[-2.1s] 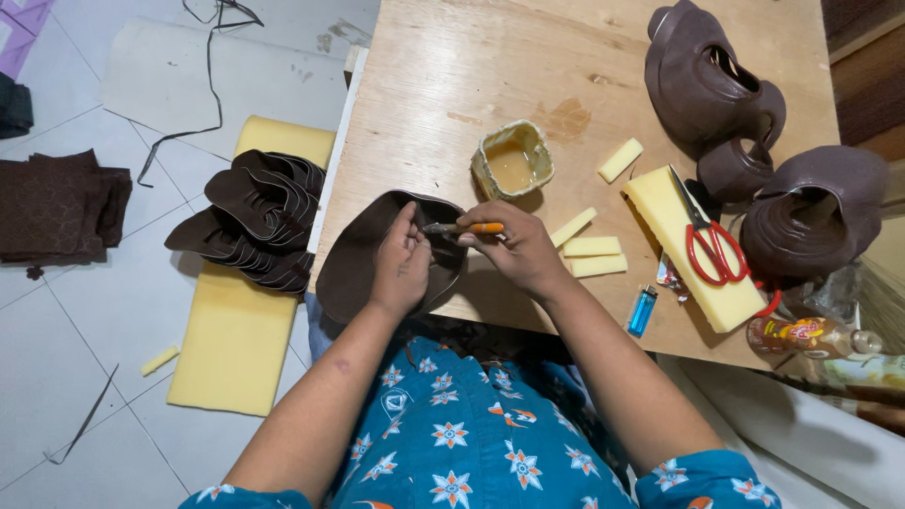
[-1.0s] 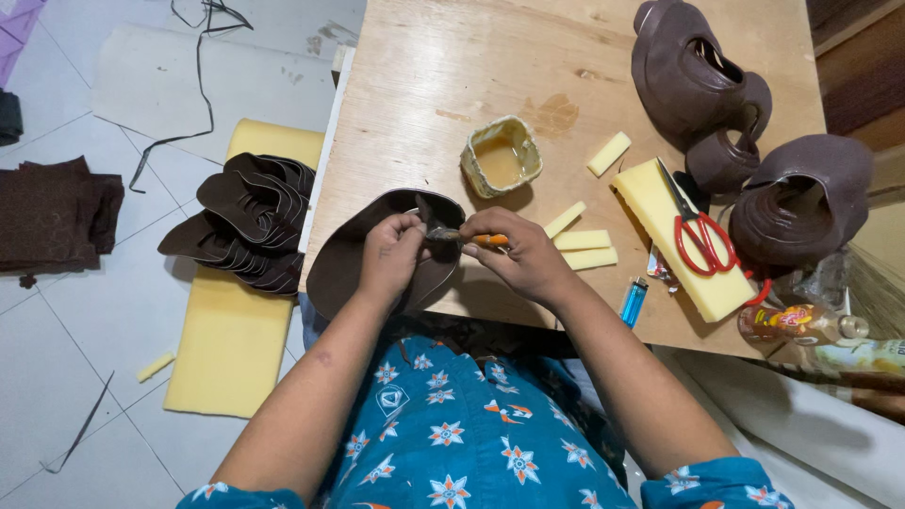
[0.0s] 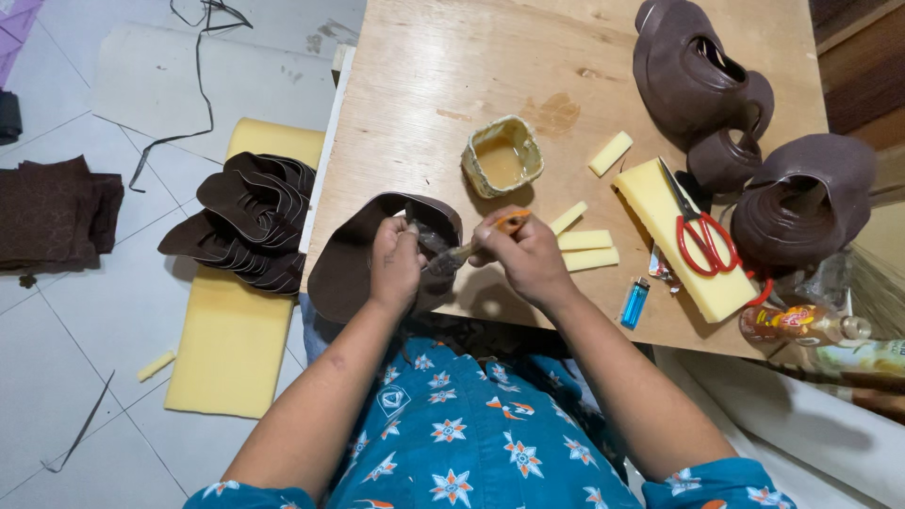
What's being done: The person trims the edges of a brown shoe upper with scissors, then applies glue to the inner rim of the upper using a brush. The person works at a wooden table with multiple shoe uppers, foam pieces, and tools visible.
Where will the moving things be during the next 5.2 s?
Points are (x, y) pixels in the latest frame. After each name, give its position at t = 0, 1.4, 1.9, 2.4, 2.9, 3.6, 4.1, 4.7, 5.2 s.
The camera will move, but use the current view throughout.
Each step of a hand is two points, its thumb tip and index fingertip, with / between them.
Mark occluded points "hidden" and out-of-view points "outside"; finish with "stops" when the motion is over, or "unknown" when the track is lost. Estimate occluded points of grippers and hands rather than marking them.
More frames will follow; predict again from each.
brown leather shoe upper: (362, 257) (370, 181) (377, 191) (384, 169) (406, 174) (434, 157) (364, 181) (392, 147) (386, 136)
orange-handled glue brush: (478, 243) (501, 248) (493, 233) (500, 228) (497, 241) (481, 225) (497, 142) (528, 143) (546, 136)
left hand: (418, 219)/(421, 224) (421, 219)/(425, 201) (420, 227)/(434, 185) (437, 209)/(447, 183) (448, 244)/(408, 233) (449, 269)/(413, 226) (411, 247)/(392, 229) (409, 229)/(388, 213) (405, 207)/(394, 201)
right hand: (481, 234)/(479, 230) (470, 239)/(473, 232) (470, 241)/(483, 225) (481, 237)/(484, 228) (468, 233)/(470, 224) (446, 239)/(447, 232) (485, 147)/(495, 133) (520, 150)/(526, 140) (533, 142)/(541, 130)

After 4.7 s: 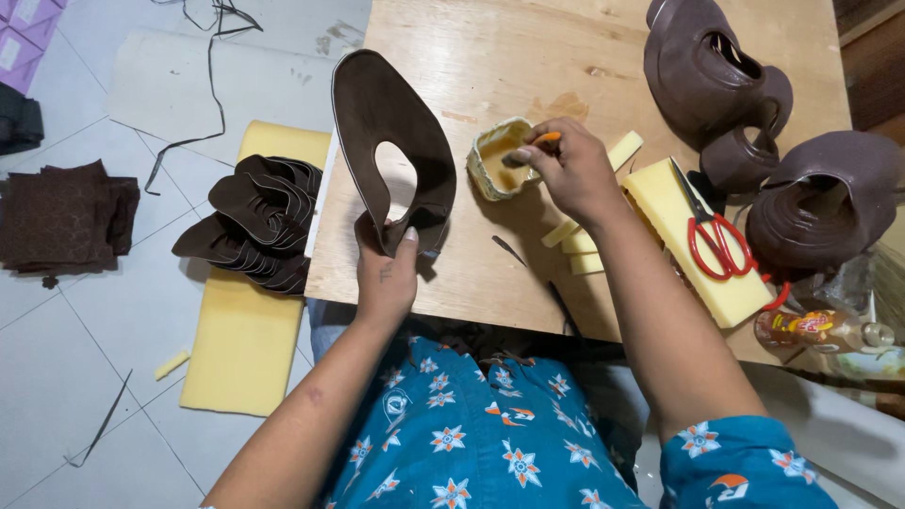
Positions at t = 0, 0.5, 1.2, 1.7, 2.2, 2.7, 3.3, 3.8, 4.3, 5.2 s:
brown leather shoe upper: (394, 153) (389, 142) (384, 131) (403, 133) (362, 147) (360, 146) (361, 150) (371, 148) (391, 148) (432, 152)
orange-handled glue brush: (532, 147) (549, 141) (439, 214) (447, 204) (432, 216) (438, 222) (441, 219) (443, 227) (461, 235) (474, 216)
left hand: (411, 235)/(391, 219) (407, 213)/(398, 207) (398, 193)/(398, 189) (398, 194)/(395, 188) (389, 197)/(413, 199) (374, 192)/(401, 198) (386, 200)/(417, 205) (393, 212)/(415, 209) (407, 219)/(430, 225) (427, 208)/(392, 208)
right hand: (524, 154)/(530, 144) (535, 147)/(544, 135) (435, 220)/(440, 204) (439, 206)/(443, 203) (427, 222)/(429, 216) (445, 222)/(439, 217) (446, 219)/(439, 209) (444, 230)/(441, 223) (464, 232)/(468, 227) (470, 225)/(474, 213)

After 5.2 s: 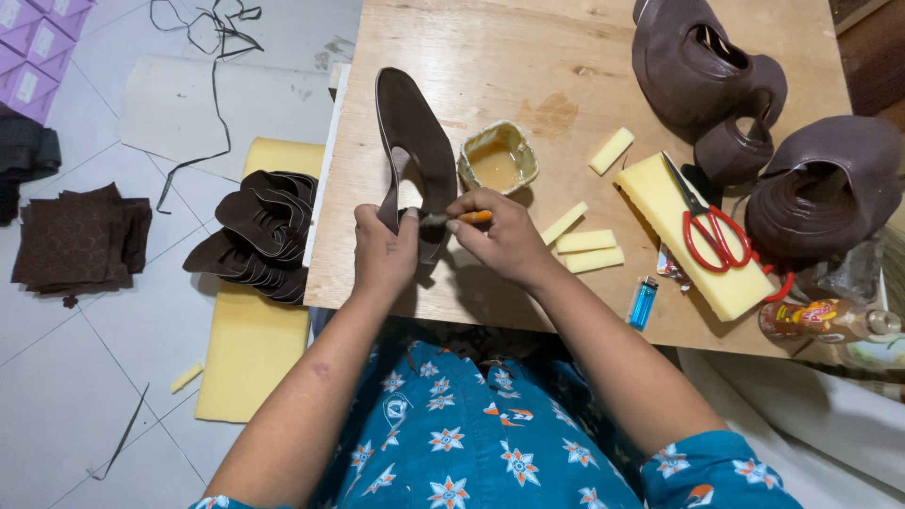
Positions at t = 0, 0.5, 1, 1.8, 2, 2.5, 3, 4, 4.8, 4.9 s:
orange-handled glue brush: (458, 219) (512, 153) (530, 132) (432, 226) (452, 213) (444, 237) (446, 233) (439, 243) (462, 234) (464, 231)
left hand: (414, 214)/(381, 215) (407, 219)/(375, 222) (398, 212)/(369, 216) (400, 212)/(374, 213) (401, 214)/(372, 213) (413, 216)/(375, 210) (410, 216)/(375, 209) (397, 213)/(373, 214) (407, 228)/(377, 221) (408, 231)/(378, 221)
right hand: (455, 228)/(459, 216) (523, 150)/(523, 145) (519, 141)/(529, 134) (424, 234)/(428, 222) (447, 213)/(454, 210) (446, 244)/(449, 231) (446, 242)/(450, 230) (438, 247)/(440, 238) (456, 235)/(465, 227) (460, 235)/(468, 225)

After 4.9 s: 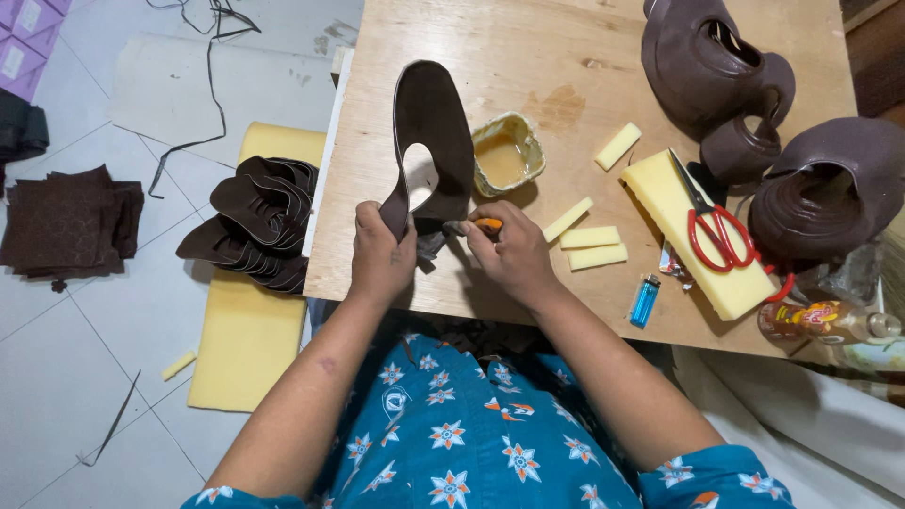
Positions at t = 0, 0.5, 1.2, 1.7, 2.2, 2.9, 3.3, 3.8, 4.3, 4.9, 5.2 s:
brown leather shoe upper: (433, 150) (375, 150) (377, 169) (392, 160) (421, 164) (418, 167) (388, 165) (396, 175) (399, 184) (398, 184) (371, 168)
orange-handled glue brush: (471, 225) (440, 235) (435, 242) (454, 260) (474, 233) (445, 253) (448, 241) (465, 217) (453, 229) (456, 231) (481, 203)
left hand: (413, 223)/(382, 212) (387, 221)/(376, 210) (355, 206)/(387, 217) (385, 208)/(403, 219) (427, 212)/(381, 217) (394, 231)/(385, 228) (392, 228)/(384, 216) (386, 221)/(385, 228) (398, 219)/(383, 232) (400, 213)/(378, 229) (396, 208)/(393, 222)
right hand: (467, 228)/(476, 219) (444, 237)/(445, 232) (444, 247)/(440, 239) (458, 267)/(455, 259) (476, 237)/(481, 228) (441, 261)/(444, 249) (446, 243)/(445, 237) (469, 238)/(469, 223) (452, 246)/(451, 229) (452, 243)/(453, 226) (482, 223)/(482, 202)

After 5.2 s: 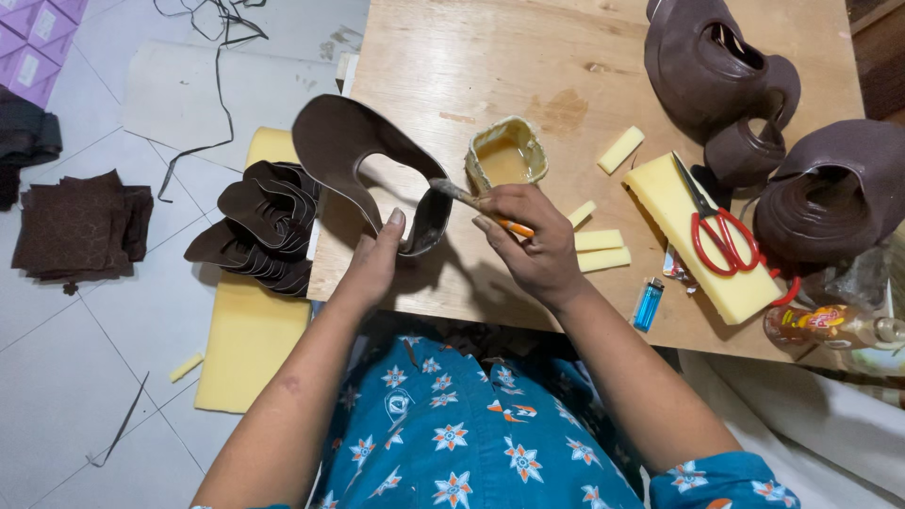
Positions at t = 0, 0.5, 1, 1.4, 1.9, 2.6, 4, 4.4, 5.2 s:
brown leather shoe upper: (375, 173) (380, 191) (353, 121) (418, 27) outside outside stops
orange-handled glue brush: (482, 208) (578, 149) (606, 133) (613, 125) (606, 120) (608, 120) (502, 213) (505, 212) (506, 205)
small yellow foam strip: (578, 216) (578, 216) (578, 216) (578, 216) (578, 216) (578, 216) (578, 216) (601, 145) (574, 103)
left hand: (399, 212)/(397, 226) (383, 232)/(371, 238) (381, 180)/(355, 167) (406, 41)/(388, 41) outside outside (513, 234)/(504, 240) (510, 231)/(504, 232) (510, 221)/(505, 223)
right hand: (483, 227)/(483, 206) (569, 171)/(581, 152) (588, 170)/(597, 143) (585, 167)/(601, 134) (582, 160)/(599, 130) (585, 162)/(602, 131) (544, 265)/(534, 256) (601, 161)/(611, 144) (588, 99)/(587, 93)

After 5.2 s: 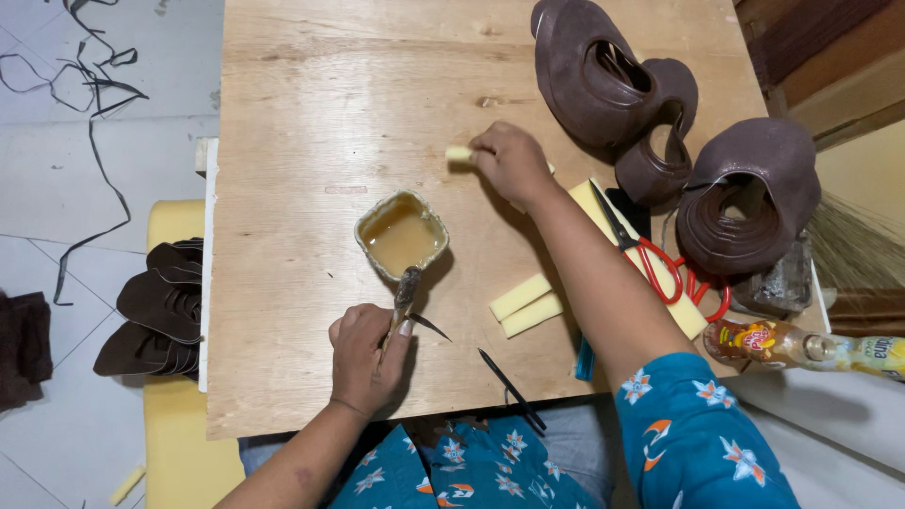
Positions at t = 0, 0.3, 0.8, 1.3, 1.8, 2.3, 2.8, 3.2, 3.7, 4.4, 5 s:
orange-handled glue brush: (400, 308) (399, 308) (401, 307) (402, 308) (402, 308) (403, 311) (401, 314) (416, 336) (393, 335) (244, 377) (446, 339)
small yellow foam strip: (467, 156) (446, 157) (420, 181) (444, 148) (436, 149) (468, 152) (487, 277) (486, 295) stops
brown leather shoe upper: (595, 71) (595, 71) (595, 71) (595, 71) (595, 71) (595, 71) (595, 71) (592, 73) (579, 98) (338, 392) (329, 403)
left hand: (407, 328)/(404, 328) (405, 327)/(402, 325) (406, 325)/(401, 326) (408, 326)/(405, 325) (406, 327)/(403, 325) (406, 330)/(403, 324) (405, 339)/(401, 335) (417, 353)/(412, 343) (397, 352)/(390, 351) (271, 408)/(290, 392) (338, 434)/(331, 411)
right hand: (476, 156)/(474, 148) (451, 166)/(450, 161) (426, 180)/(420, 178) (452, 149)/(442, 142) (446, 144)/(437, 139) (472, 159)/(465, 153) (494, 264)/(494, 260) (607, 152)/(626, 113) (599, 222)/(607, 205) (437, 356)/(438, 338) (430, 371)/(448, 351)

